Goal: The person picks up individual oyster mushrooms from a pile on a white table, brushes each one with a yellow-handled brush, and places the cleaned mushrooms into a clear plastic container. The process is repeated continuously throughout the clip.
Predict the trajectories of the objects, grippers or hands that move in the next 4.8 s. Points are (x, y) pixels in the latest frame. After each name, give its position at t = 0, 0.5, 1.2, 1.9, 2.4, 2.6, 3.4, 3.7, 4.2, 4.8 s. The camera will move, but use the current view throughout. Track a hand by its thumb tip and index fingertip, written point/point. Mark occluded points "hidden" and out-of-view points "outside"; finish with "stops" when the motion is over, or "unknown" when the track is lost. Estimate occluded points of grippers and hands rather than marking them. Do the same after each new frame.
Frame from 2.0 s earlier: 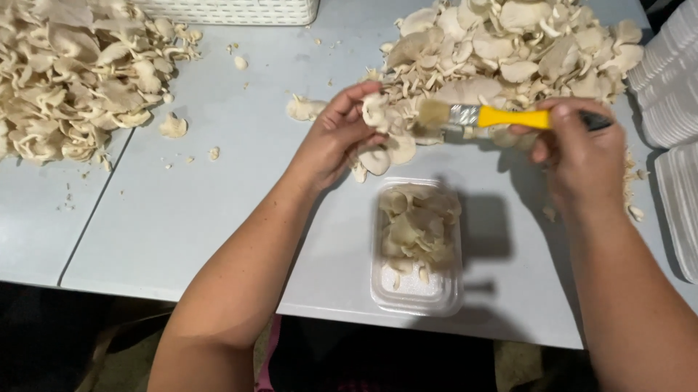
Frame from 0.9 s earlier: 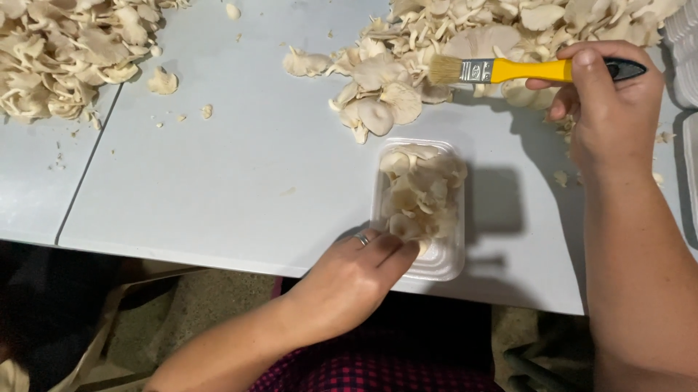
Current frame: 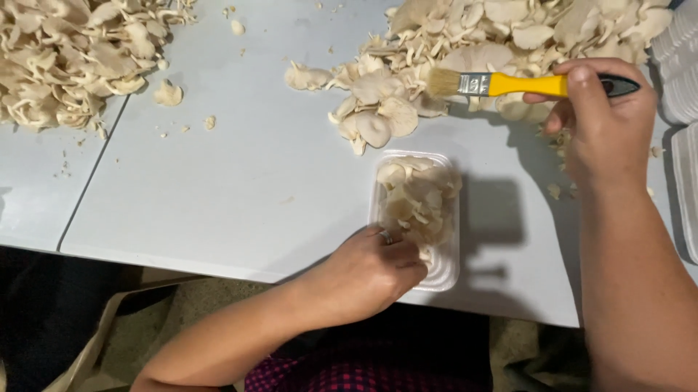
yellow-handled brush: (521, 84) (550, 71) (519, 77) (484, 107) (476, 117) (500, 106) (503, 100) (538, 82) (525, 92) (517, 93)
small curled oyster mushroom: (423, 257) (411, 247) stops
small cream oyster mushroom: hidden hidden (391, 81) (384, 104) (387, 104) (382, 102) (398, 119) (394, 169) (387, 257) (383, 240)
left hand: (414, 265)/(396, 278) (379, 70)/(392, 67) (386, 82)/(396, 72) (380, 100)/(391, 88) (377, 82)/(378, 87) (368, 74)/(370, 80) (386, 108)/(398, 97) (393, 166)/(399, 166) (391, 265)/(389, 251) (343, 158)/(351, 154)
right hand: (576, 66)/(562, 76) (604, 55)/(592, 66) (573, 67)/(550, 71) (530, 99)/(516, 97) (520, 107)/(505, 108) (551, 94)/(533, 95) (561, 80)/(547, 87) (603, 64)/(592, 71) (582, 67)/(574, 76) (568, 74)/(562, 81)

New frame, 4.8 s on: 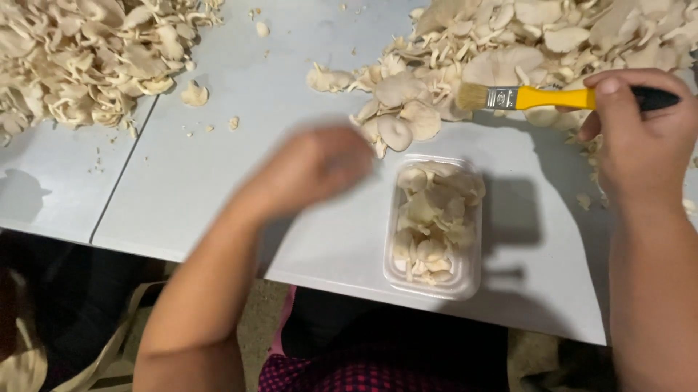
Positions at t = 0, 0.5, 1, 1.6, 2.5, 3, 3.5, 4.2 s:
yellow-handled brush: (550, 98) (542, 101) (513, 111) (535, 104) (579, 84) (570, 90) (657, 176) (563, 245)
fan-shaped oyster mushroom: (337, 81) (343, 79) (407, 101) (412, 99) (474, 265) (449, 250) (438, 249) (438, 249)
left hand: (367, 162)/(375, 159) (321, 88)/(332, 90) (390, 87)/(394, 82) (393, 92)/(395, 90) (469, 287)/(469, 285) (444, 283)/(453, 281) (329, 318)/(345, 309) (334, 324)/(331, 288)
right hand: (607, 79)/(600, 86) (591, 84)/(577, 94) (576, 102)/(552, 102) (580, 102)/(567, 99) (643, 68)/(630, 78) (626, 77)/(612, 79) outside/(697, 275) (553, 286)/(561, 270)

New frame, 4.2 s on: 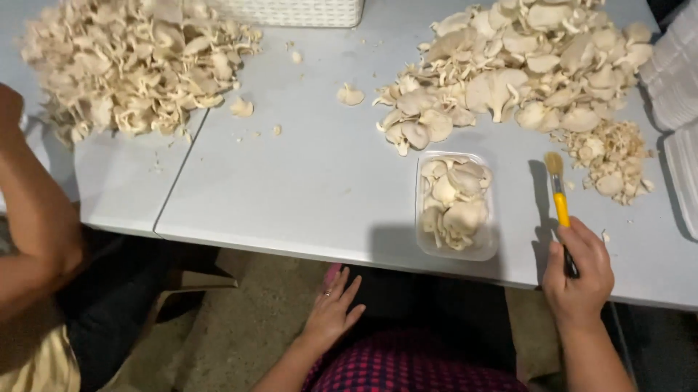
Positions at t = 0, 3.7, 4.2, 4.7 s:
yellow-handled brush: (562, 209) (534, 221) (533, 221) (548, 215)
right hand: (557, 243)/(562, 229) (525, 258)/(525, 244) (525, 257)/(525, 242) (545, 249)/(541, 235)

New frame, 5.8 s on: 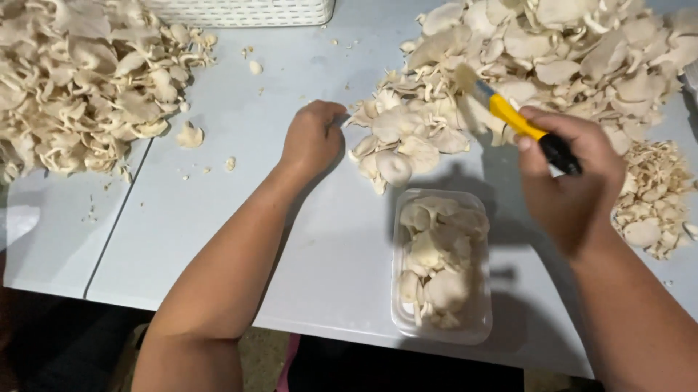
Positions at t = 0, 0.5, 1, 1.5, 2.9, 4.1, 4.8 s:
yellow-handled brush: (511, 117) (502, 134) (500, 139) (529, 126) (511, 133) (501, 158) (518, 140)
pale round-capped oyster mushroom: (361, 113) (367, 124) (397, 141) (395, 128) (393, 124) (399, 142) (411, 155)
left hand: (331, 129)/(347, 113) (347, 129)/(356, 120) (380, 144)/(383, 140) (379, 141)/(389, 141) (378, 136)/(379, 132) (392, 151)/(391, 149) (396, 161)/(402, 162)
right hand: (527, 132)/(536, 120) (537, 139)/(543, 130) (533, 139)/(539, 131) (578, 126)/(589, 117) (552, 131)/(559, 119) (554, 162)/(559, 147) (576, 129)/(579, 126)

